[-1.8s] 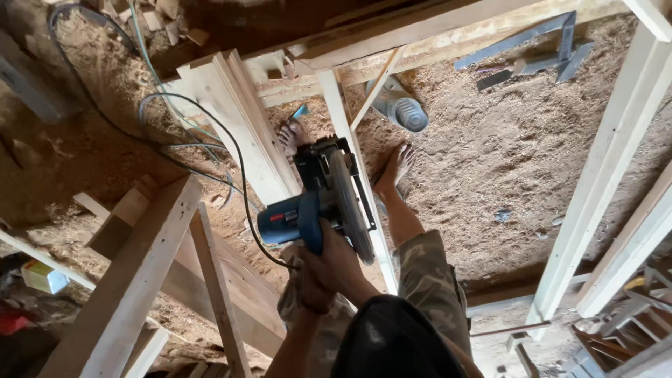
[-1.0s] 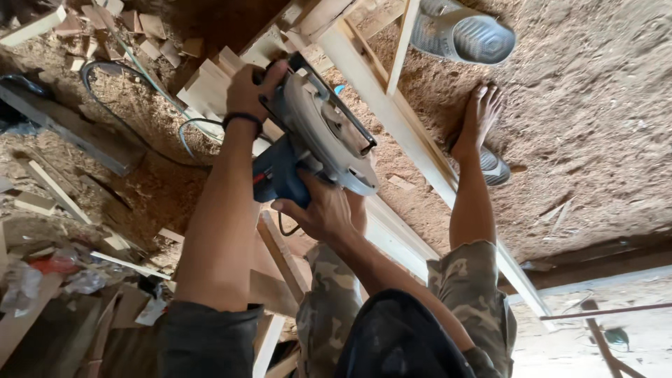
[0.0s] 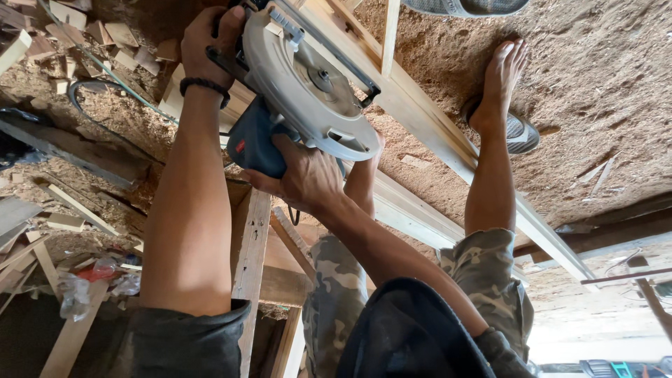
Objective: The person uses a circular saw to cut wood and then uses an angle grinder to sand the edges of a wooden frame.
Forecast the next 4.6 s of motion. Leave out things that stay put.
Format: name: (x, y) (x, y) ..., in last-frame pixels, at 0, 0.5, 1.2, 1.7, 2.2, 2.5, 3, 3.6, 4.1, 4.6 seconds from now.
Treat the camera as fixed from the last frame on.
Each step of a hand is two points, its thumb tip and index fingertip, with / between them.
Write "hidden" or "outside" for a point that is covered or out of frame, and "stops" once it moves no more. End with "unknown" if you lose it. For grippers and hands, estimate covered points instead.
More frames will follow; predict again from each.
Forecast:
blue and silver circular saw: (296, 92) (293, 89) (260, 66) (227, 60) (325, 167) (491, 51) hidden hidden hidden hidden
left hand: (243, 12)/(239, 20) (235, 9)/(235, 24) outside outside (286, 119)/(272, 83) (399, 7)/outside unknown
right hand: (514, 41)/(530, 37) (513, 37)/(531, 34) (201, 163)/(239, 140) (176, 169)/(219, 145) (294, 276)/(324, 224) (486, 241)/(483, 154) unknown

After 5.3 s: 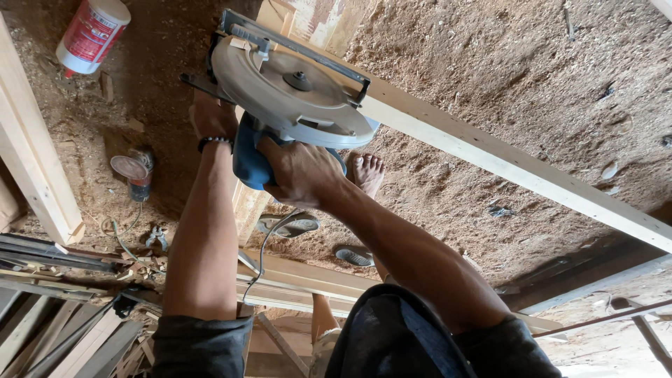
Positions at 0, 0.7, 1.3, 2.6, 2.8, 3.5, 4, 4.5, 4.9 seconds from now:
blue and silver circular saw: (284, 97) (258, 84) (249, 84) (243, 86) (241, 84) (242, 81) (235, 140) (302, 219) (183, 326)
black saw power cord: (261, 250) (261, 250) (261, 250) (261, 250) (261, 250) (261, 250) (282, 257) (283, 333) (204, 331)
left hand: (219, 90)/(222, 106) (222, 97)/(221, 103) (220, 95)/(224, 91) (218, 98)/(213, 109) (220, 95)/(215, 109) (190, 115)/(215, 116) (311, 238)/(311, 243) (266, 362)/(263, 362) (206, 324)/(204, 323)
right hand: (269, 189)/(260, 158) (241, 183)/(230, 147) (235, 183)/(226, 144) (228, 180)/(216, 145) (227, 182)/(214, 145) (232, 176)/(216, 139) (244, 166)/(229, 142) (325, 251)/(337, 239) (201, 346)/(207, 321)

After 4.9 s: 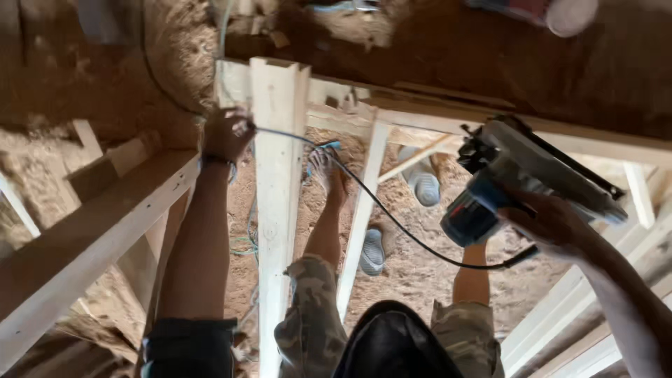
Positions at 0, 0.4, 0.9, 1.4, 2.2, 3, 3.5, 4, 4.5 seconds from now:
blue and silver circular saw: (520, 178) outside (253, 23) (258, 35) hidden hidden hidden hidden hidden
black saw power cord: (331, 158) (296, 86) stops
left hand: (252, 133)/(251, 128) (303, 113)/(258, 102) (316, 114)/(271, 103) (318, 131)/(289, 111) (381, 131)/(350, 122) (396, 155)/(384, 128) (393, 157)/(381, 133) (551, 158)/(542, 132) (567, 148)/(552, 135)
right hand: (504, 215)/(495, 196) (242, 39)/(231, 37) (255, 41)/(248, 35) (333, 97)/(327, 86) (424, 135)/(429, 119) (442, 164)/(456, 126) (469, 169)/(486, 127) (569, 180)/(597, 147) (597, 181)/(644, 149)

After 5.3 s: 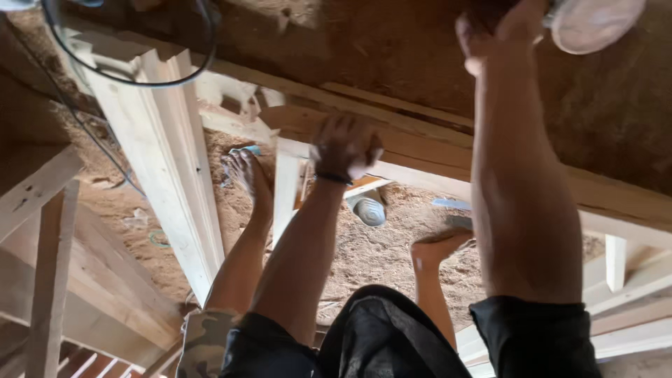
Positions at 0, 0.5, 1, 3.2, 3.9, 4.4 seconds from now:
red and grey angle grinder: (562, 16) (546, 61) (449, 244) (378, 186) (390, 151) (407, 147)
left hand: (375, 135)/(369, 142) (395, 130)/(380, 112) (164, 231)/(97, 202) (325, 282)/(323, 240) (318, 217)/(319, 199) (334, 216)/(334, 198)
right hand: outside/(505, 9) (540, 46)/(487, 38) (396, 315)/(381, 272) (314, 236)/(329, 215) (316, 206)/(320, 196) (340, 204)/(345, 195)

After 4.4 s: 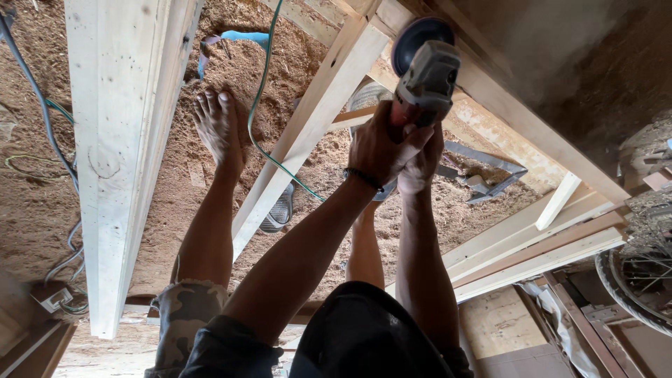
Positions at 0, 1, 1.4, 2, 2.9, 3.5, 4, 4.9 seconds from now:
red and grey angle grinder: (418, 97) (420, 100) (425, 88) (420, 88) (404, 85) (411, 98) (393, 124) (368, 92)
left hand: (430, 136)/(399, 124) (432, 141)/(402, 127) (437, 129)/(408, 123) (433, 121)/(404, 120) (411, 119)/(393, 120) (425, 134)/(395, 126) (394, 157)/(376, 145) (376, 131)/(356, 117)
right hand: (412, 130)/(410, 123) (413, 132)/(412, 119) (419, 124)/(421, 113) (417, 121)/(417, 109) (406, 122)/(408, 115) (406, 124)/(402, 120) (385, 151)/(391, 134) (364, 124)/(371, 109)

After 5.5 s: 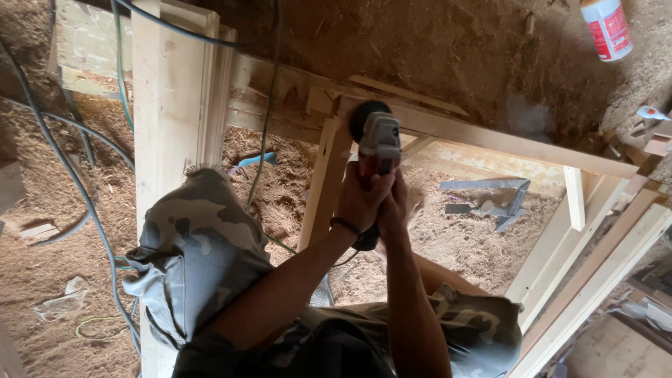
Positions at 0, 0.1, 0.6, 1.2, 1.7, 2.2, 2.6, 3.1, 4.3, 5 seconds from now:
red and grey angle grinder: (376, 158) (391, 162) (387, 157) (418, 164) (376, 163) (383, 161) (362, 148) (407, 161) (386, 160) (374, 159)
left hand: (390, 182)/(370, 182) (400, 185)/(379, 185) (404, 181)/(379, 180) (432, 188)/(407, 187) (394, 183)/(371, 184) (400, 184)/(375, 185) (377, 173)/(360, 173) (426, 185)/(398, 182) (406, 183)/(381, 183) (394, 181)/(372, 181)
right hand: (377, 182)/(376, 179) (390, 186)/(387, 182) (384, 181)/(386, 181) (416, 186)/(413, 184) (377, 185)/(379, 185) (382, 184)/(383, 184) (365, 176)/(368, 174) (402, 182)/(403, 184) (386, 182)/(388, 182) (376, 181)/(379, 180)

